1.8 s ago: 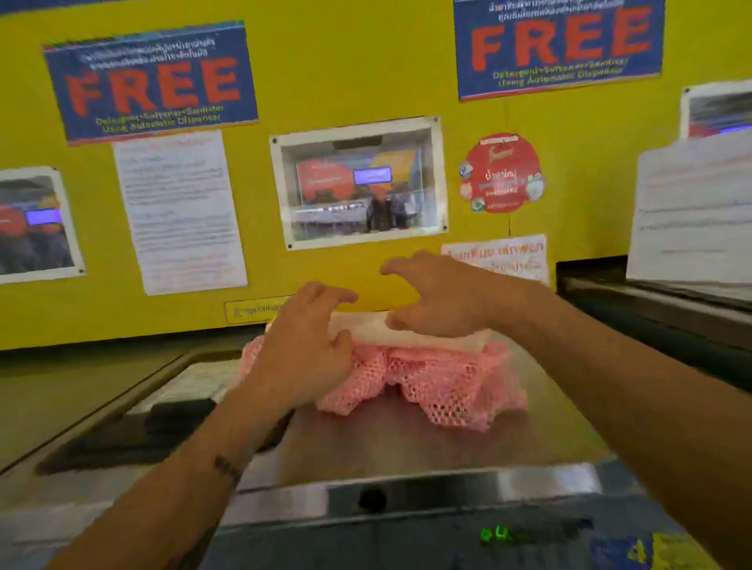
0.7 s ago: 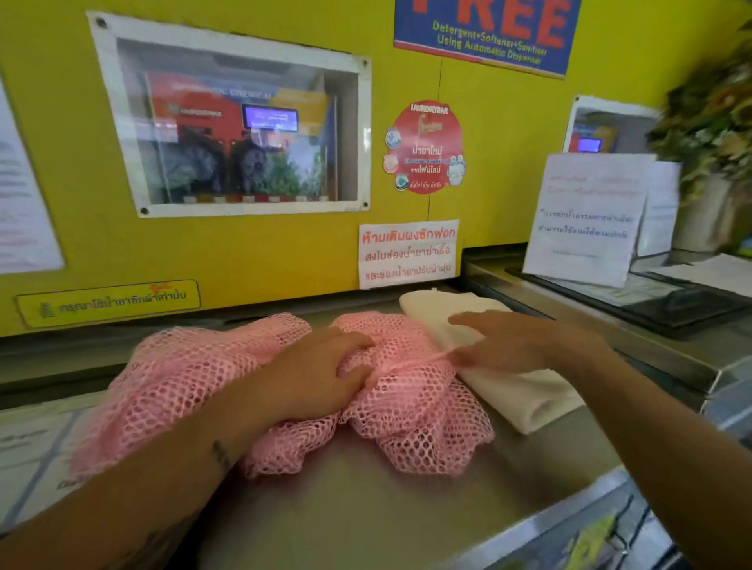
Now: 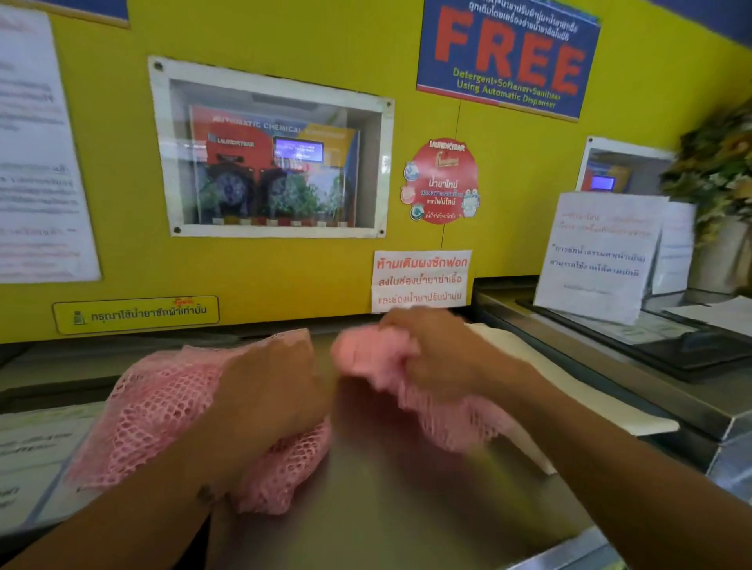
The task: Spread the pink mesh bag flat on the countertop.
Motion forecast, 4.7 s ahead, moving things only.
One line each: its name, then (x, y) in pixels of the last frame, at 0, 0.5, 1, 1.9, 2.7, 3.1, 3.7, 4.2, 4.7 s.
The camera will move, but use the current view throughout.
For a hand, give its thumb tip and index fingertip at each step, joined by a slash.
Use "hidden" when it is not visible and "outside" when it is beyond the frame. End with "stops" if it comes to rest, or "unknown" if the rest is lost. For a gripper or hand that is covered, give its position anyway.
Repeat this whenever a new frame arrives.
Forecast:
large pink mesh bag: (206, 417) (294, 414) (252, 416) (226, 380) (265, 371) (259, 373) (247, 397) (248, 429) (241, 439)
smaller pink mesh bag: (423, 388) (512, 364) stops
left hand: (321, 368)/(303, 358) (386, 358)/(383, 327) (248, 400)/(253, 359) (209, 408)/(211, 323) (177, 386)/(203, 360) (185, 351)/(208, 333) (168, 370)/(147, 398) (263, 385)/(265, 351) (240, 411)/(241, 385)
right hand: (406, 361)/(379, 326) (478, 371)/(483, 327) (333, 359)/(334, 362) (349, 345)/(322, 326) (346, 333)/(329, 317) (360, 315)/(361, 308) (346, 354)/(324, 353) (373, 352)/(357, 351) (375, 319)/(367, 301)

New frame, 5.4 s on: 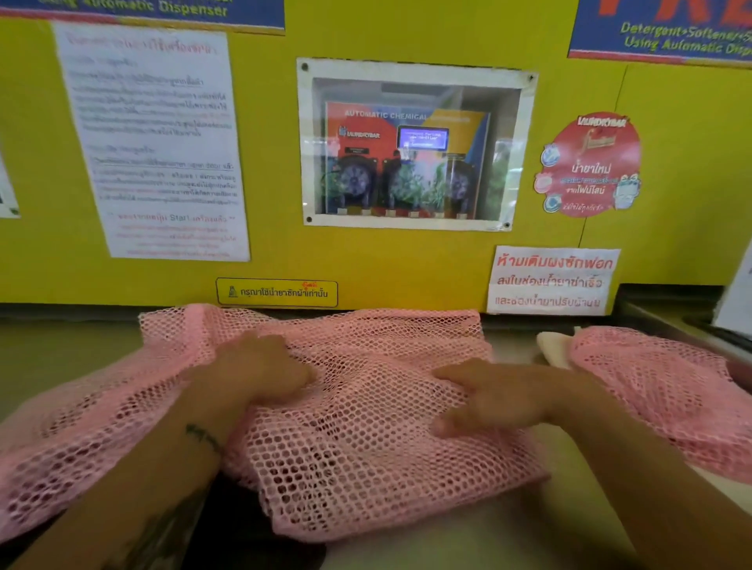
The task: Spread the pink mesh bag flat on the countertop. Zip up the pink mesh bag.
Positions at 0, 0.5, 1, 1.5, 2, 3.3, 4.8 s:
large pink mesh bag: (305, 417) (274, 414) (267, 393) (286, 392) (335, 436) (341, 455) (288, 424)
left hand: (320, 366)/(282, 341) (359, 534)/(372, 467) (403, 349)/(356, 392) (420, 411)/(363, 438) (384, 415)/(376, 388) outside/(97, 487) (187, 374)/(181, 356)
right hand: (430, 415)/(429, 368) (422, 398)/(432, 395) (494, 405)/(495, 401) (498, 470)/(477, 426) (529, 398)/(511, 356) outside/(124, 468) (217, 330)/(204, 339)

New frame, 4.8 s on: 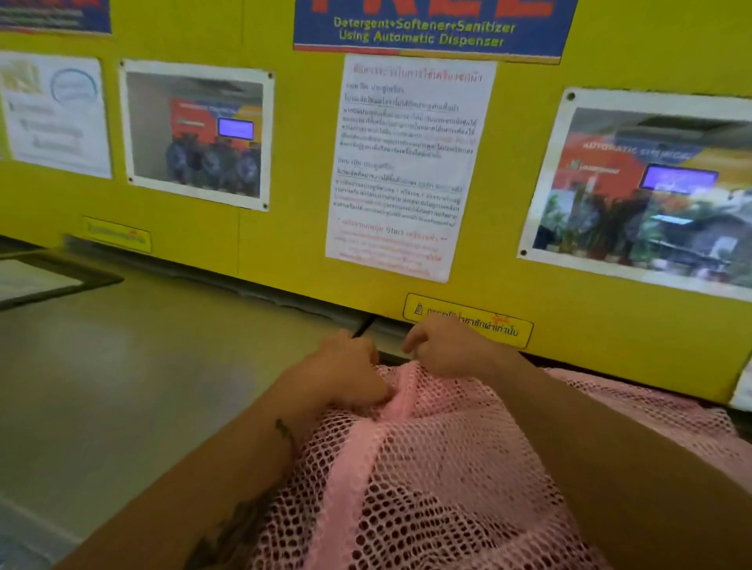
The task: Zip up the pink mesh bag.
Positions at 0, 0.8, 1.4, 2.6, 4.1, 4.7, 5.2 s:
large pink mesh bag: (482, 470) (487, 467) (474, 458) (530, 546) (562, 522) stops
left hand: (396, 387)/(378, 364) (384, 354)/(383, 352) (361, 344)/(377, 317) (441, 395)/(429, 355) (473, 405)/(447, 368) outside outside
right hand: (419, 348)/(401, 353) (444, 334)/(436, 338) (434, 333)/(451, 330) (598, 480)/(587, 425) (588, 422)/(598, 403) outside outside

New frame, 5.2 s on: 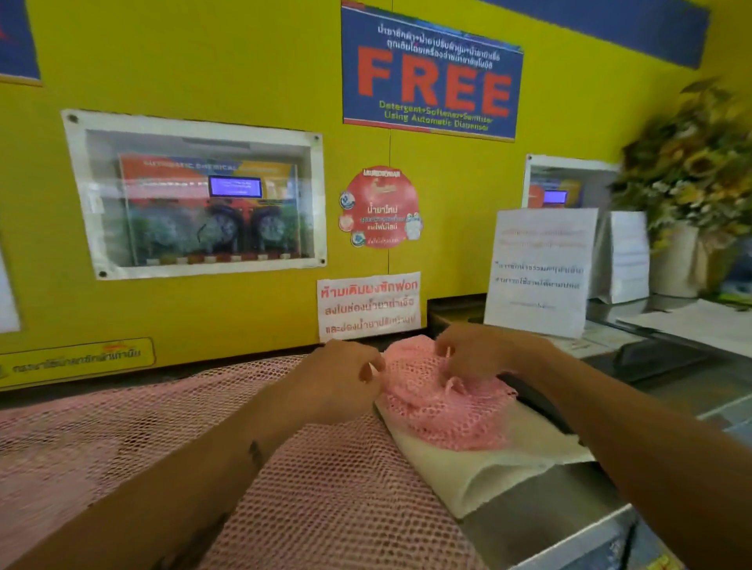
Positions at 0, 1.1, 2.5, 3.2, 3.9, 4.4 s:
smaller pink mesh bag: (441, 394) (297, 365) (162, 486) (62, 541) outside outside
left hand: (390, 373)/(390, 367) (27, 296)/(55, 282) outside outside unknown
right hand: (437, 374)/(443, 368) (294, 289)/(291, 296) (200, 354)/(195, 349) outside outside outside

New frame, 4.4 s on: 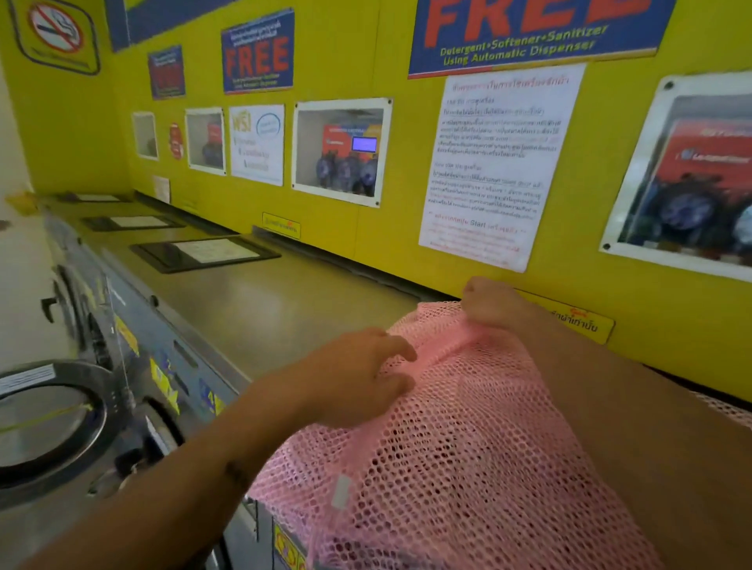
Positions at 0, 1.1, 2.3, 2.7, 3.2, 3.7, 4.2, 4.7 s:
smaller pink mesh bag: (493, 447) (514, 432) (576, 468) (633, 454) (667, 512) (702, 561) (623, 487) (634, 489)
left hand: (416, 377)/(419, 363) (430, 296)/(429, 298) outside outside outside outside (725, 414)/(731, 393) (716, 454)/(738, 469)
right hand: (471, 298)/(470, 302) (463, 363)/(472, 331) outside outside outside outside outside outside

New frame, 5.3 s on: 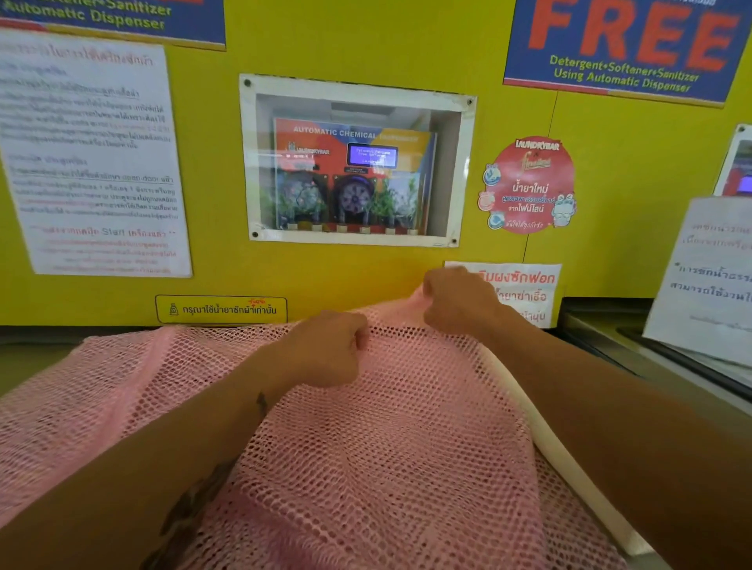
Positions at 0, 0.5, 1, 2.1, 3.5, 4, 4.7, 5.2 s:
smaller pink mesh bag: (311, 441) (311, 452) (279, 538) (315, 543) (201, 525) (123, 537) (124, 535) outside
left hand: (349, 353)/(365, 349) (369, 392)/(354, 360) (451, 482)/(424, 478) (509, 524)/(471, 547) outside outside outside (555, 526)/(509, 470)
right hand: (432, 315)/(434, 303) (450, 361)/(463, 365) (535, 539)/(477, 513) (586, 493)/(569, 490) (164, 428)/(145, 382) (70, 407)/(72, 409) (199, 390)/(199, 366) (459, 357)/(426, 350)

